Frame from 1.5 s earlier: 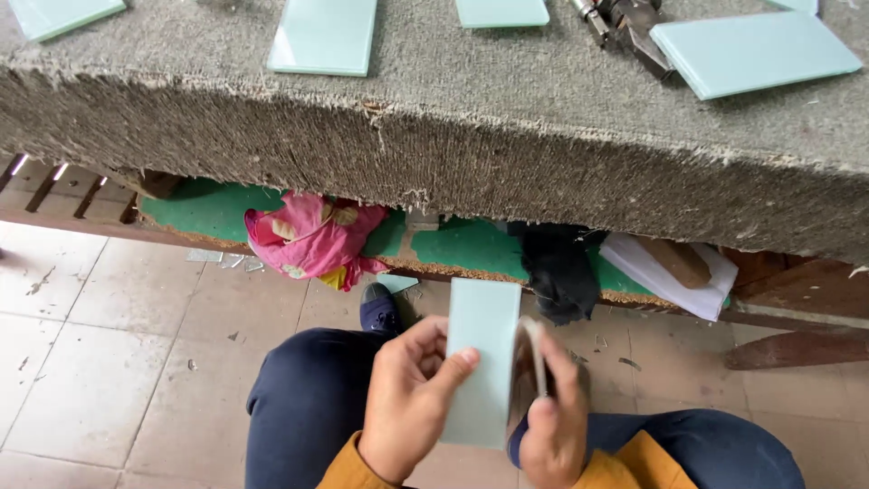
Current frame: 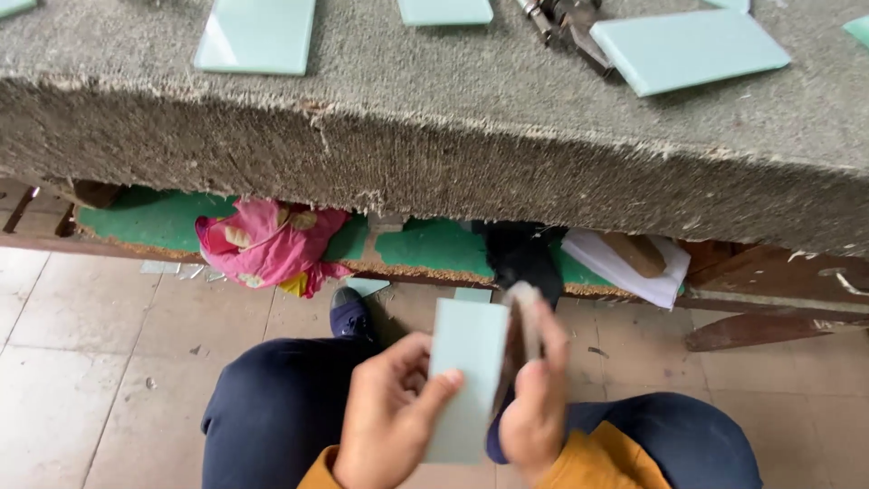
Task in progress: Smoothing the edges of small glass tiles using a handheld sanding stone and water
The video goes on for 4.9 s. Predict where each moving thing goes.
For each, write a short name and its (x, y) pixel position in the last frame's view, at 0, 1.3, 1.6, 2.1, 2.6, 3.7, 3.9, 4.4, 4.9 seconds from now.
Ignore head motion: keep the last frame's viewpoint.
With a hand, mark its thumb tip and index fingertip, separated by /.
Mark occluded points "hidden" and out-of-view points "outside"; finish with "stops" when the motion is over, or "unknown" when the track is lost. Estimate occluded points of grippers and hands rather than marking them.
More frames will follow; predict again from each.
pale green rectangular glass tile: (464, 380) (454, 363) (463, 373) (442, 360) (466, 380) (439, 363) (468, 378) (359, 311) (266, 229)
half-round grey sanding stone: (517, 340) (502, 355) (509, 349) (480, 374) (517, 343) (483, 372) (522, 336) (464, 352) (476, 344)
left hand: (460, 371)/(457, 374) (450, 354)/(453, 344) (459, 362)/(459, 362) (440, 349)/(438, 344) (464, 369)/(461, 366) (435, 349)/(437, 347) (465, 368)/(463, 367) (339, 301)/(341, 287) (253, 238)/(259, 233)
right hand: (540, 368)/(539, 307) (519, 387)/(517, 320) (530, 377)/(528, 311) (503, 401)/(488, 338) (539, 366)/(529, 304) (504, 395)/(490, 330) (544, 360)/(539, 303) (473, 349)/(465, 312) (485, 326)/(475, 300)

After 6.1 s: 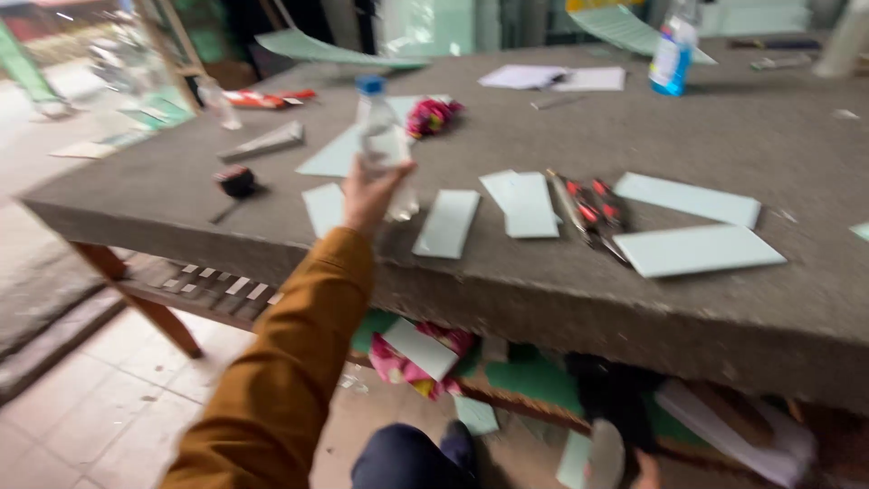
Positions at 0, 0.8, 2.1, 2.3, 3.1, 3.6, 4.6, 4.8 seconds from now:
half-round grey sanding stone: (604, 455) outside outside outside (600, 488) (599, 488) outside outside
clear plastic water bottle with blue cap: (386, 147) outside outside outside outside outside (364, 136) (380, 152)
left hand: (410, 164)/(386, 155) outside/(484, 488) outside/(480, 476) outside/(492, 484) outside outside (403, 143)/(352, 118) (412, 167)/(378, 151)
right hand: (592, 460)/(636, 453) (628, 452)/(583, 443) (631, 453)/(585, 447) (636, 456)/(591, 446) (639, 454)/(594, 446) (635, 452)/(590, 446) (630, 459)/(588, 453) (631, 461)/(588, 460)

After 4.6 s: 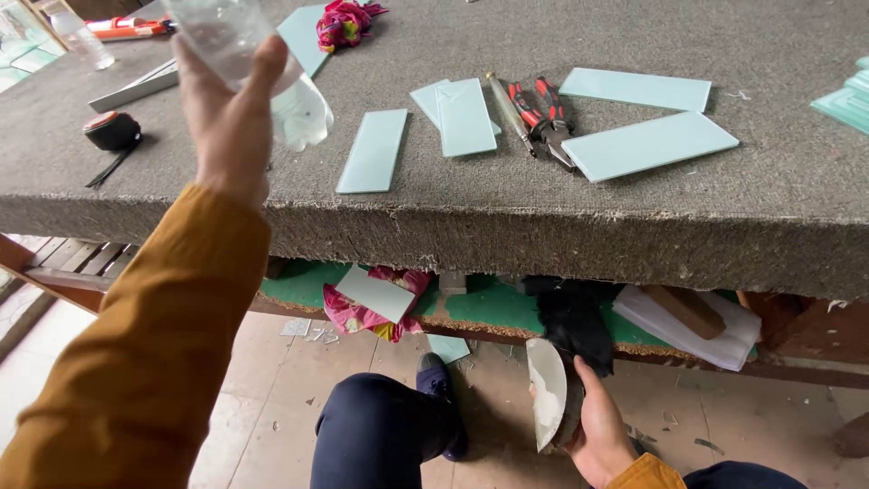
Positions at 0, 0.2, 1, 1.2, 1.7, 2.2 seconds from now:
clear plastic water bottle with blue cap: (244, 48) (277, 71) (271, 76) stops
left hand: (278, 43)/(207, 16) (309, 81)/(263, 64) (376, 321)/(395, 283) (379, 329)/(406, 286) (374, 330)/(397, 285) (368, 317)/(403, 309)
right hand: (577, 358)/(540, 358) (579, 359)/(540, 365) (572, 367)/(537, 378) (572, 367)/(537, 377) (571, 365)/(536, 374) (569, 367)/(544, 378)

